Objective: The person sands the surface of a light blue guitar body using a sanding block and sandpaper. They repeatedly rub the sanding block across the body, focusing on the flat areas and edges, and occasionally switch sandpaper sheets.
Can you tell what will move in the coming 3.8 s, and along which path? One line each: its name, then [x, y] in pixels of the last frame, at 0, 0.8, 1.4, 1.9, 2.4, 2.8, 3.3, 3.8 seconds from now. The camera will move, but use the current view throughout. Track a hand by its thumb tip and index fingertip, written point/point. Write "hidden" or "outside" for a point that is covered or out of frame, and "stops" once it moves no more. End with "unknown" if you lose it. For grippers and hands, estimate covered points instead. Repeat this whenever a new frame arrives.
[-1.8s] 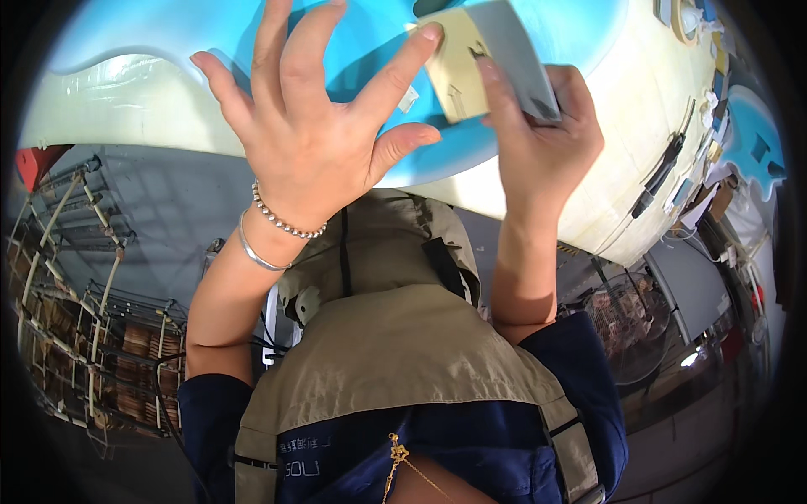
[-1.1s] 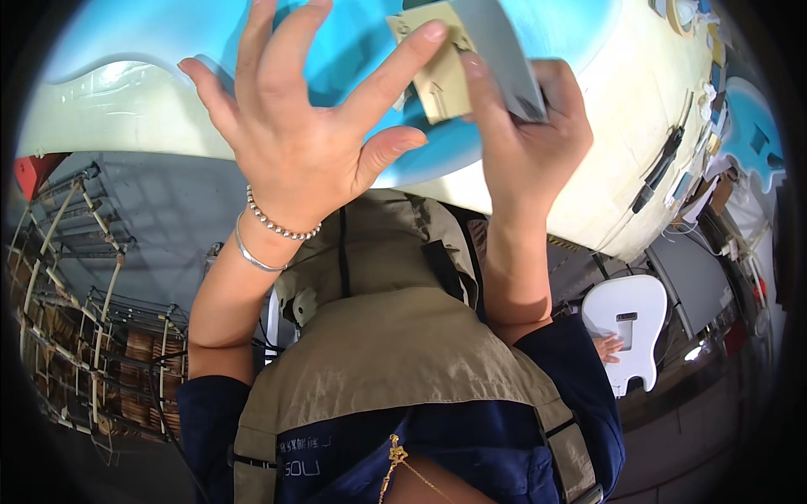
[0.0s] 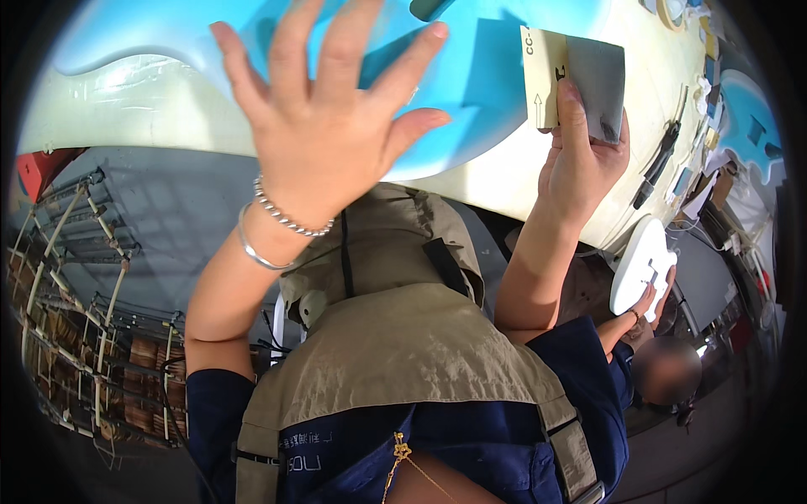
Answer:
folded gray sandpaper with yellow backing: [574, 83] [490, 89] [493, 110] [495, 60] [480, 50] [493, 62] [484, 61] [475, 55]
light blue guitar body: [372, 31] [372, 31] [372, 31] [345, 45] [349, 36] stops
left hand: [453, 116]/[434, 41] [379, 120]/[370, 67] [382, 88]/[389, 91] [350, 50]/[355, 31] [343, 47]/[349, 24] [341, 48]/[348, 20] stops
right hand: [571, 82]/[578, 87] [484, 89]/[536, 69] [449, 131]/[462, 100] [463, 76]/[458, 49] [449, 87]/[432, 44] [456, 91]/[438, 50] [455, 81]/[436, 46] [449, 92]/[430, 52]

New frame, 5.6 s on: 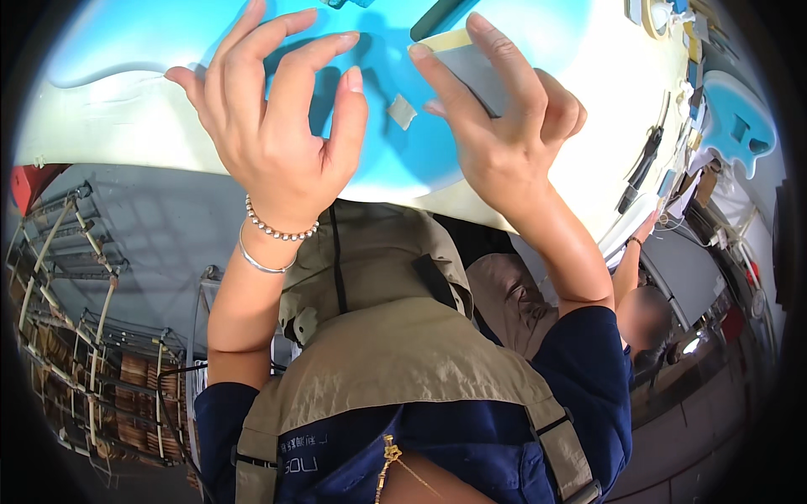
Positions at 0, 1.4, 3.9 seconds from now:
folded gray sandpaper with yellow backing: [467, 69] [484, 77] [468, 70]
right hand: [444, 101]/[434, 62] [453, 105]/[452, 68] [417, 66]/[459, 56]

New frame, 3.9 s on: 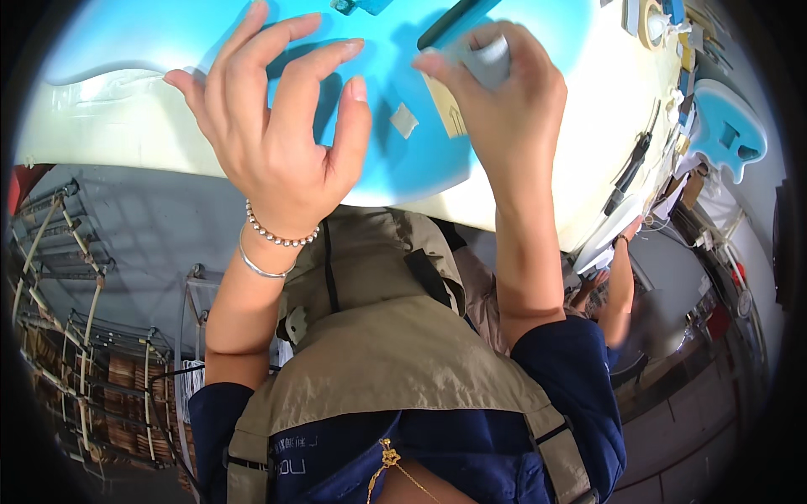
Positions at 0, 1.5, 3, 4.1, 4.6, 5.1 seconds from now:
folded gray sandpaper with yellow backing: [467, 78] [464, 79] [634, 142] outside [662, 9] [662, 9]
light blue guitar body: hidden [351, 40] [352, 23] outside outside outside
right hand: [416, 73]/[458, 64] [409, 74]/[462, 51] [645, 119]/[631, 114] outside outside [592, 34]/[555, 8]

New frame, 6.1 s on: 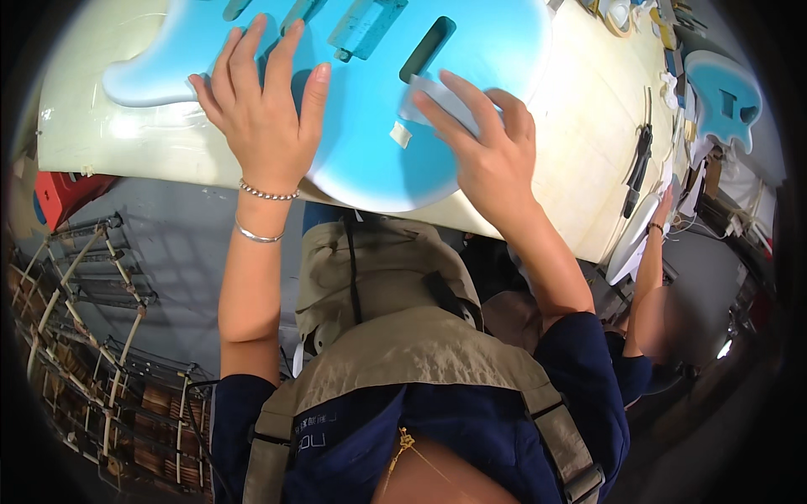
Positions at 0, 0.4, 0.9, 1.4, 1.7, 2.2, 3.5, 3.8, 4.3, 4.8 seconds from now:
gray sandpaper strip: [446, 105] [425, 96] [436, 95] [449, 114] [453, 114] [464, 111] [597, 62] stops
square gray and blue sanding block: outside outside outside outside outside outside outside outside [612, 87] [491, 153]
light blue guitar body: [356, 57] [352, 60] [351, 61] [351, 63] [353, 62] hidden [331, 31] [351, 30] [360, 44] [349, 30]
right hand: [453, 130]/[425, 97] [447, 127]/[411, 91] [452, 125]/[416, 93] [452, 128]/[414, 97] [456, 130]/[422, 96] [455, 128]/[429, 91] [528, 11]/[566, 4] outside [555, 114]/[610, 91] [433, 140]/[498, 132]

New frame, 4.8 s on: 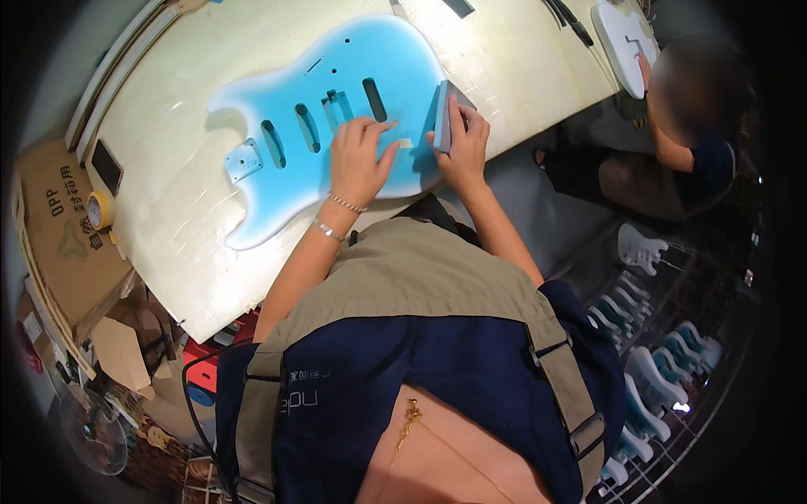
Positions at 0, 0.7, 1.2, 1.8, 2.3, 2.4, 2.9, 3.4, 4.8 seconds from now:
square gray and blue sanding block: [451, 116] [294, 59] [382, 34] [416, 51] [399, 107] [434, 60] [451, 154] [380, 188] hidden
light blue guitar body: [334, 122] [355, 121] [351, 123] [336, 121] [333, 127] [334, 122] [336, 118] [353, 106] [324, 109]
left hand: [390, 146]/[384, 128] [257, 203]/[241, 191] [252, 200]/[245, 187] [241, 201]/[237, 192] [237, 205]/[235, 196] [237, 206]/[235, 196] [239, 203]/[238, 195] [250, 189]/[246, 180] [398, 110]/[393, 107]
right hand: [428, 135]/[452, 98] [273, 112]/[257, 76] [349, 64]/[358, 27] [375, 92]/[376, 52] [381, 134]/[377, 90] [394, 97]/[396, 55] [426, 176]/[426, 135] [363, 210]/[369, 167] unknown

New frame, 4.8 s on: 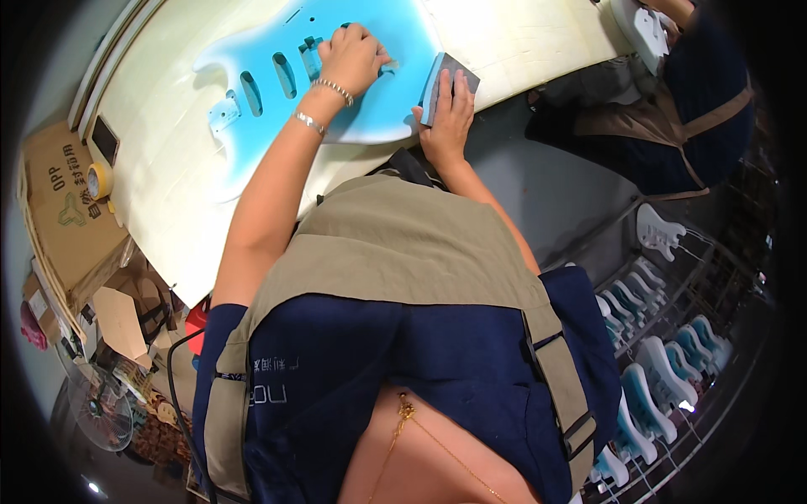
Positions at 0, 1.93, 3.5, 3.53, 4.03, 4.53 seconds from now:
square gray and blue sanding block: hidden [287, 74] [517, 15] [518, 3] outside outside
left hand: [381, 59]/[376, 56] [229, 213]/[222, 199] [319, 123]/[312, 96] [320, 119]/[311, 92] [321, 113]/[301, 90] [332, 101]/[311, 71]

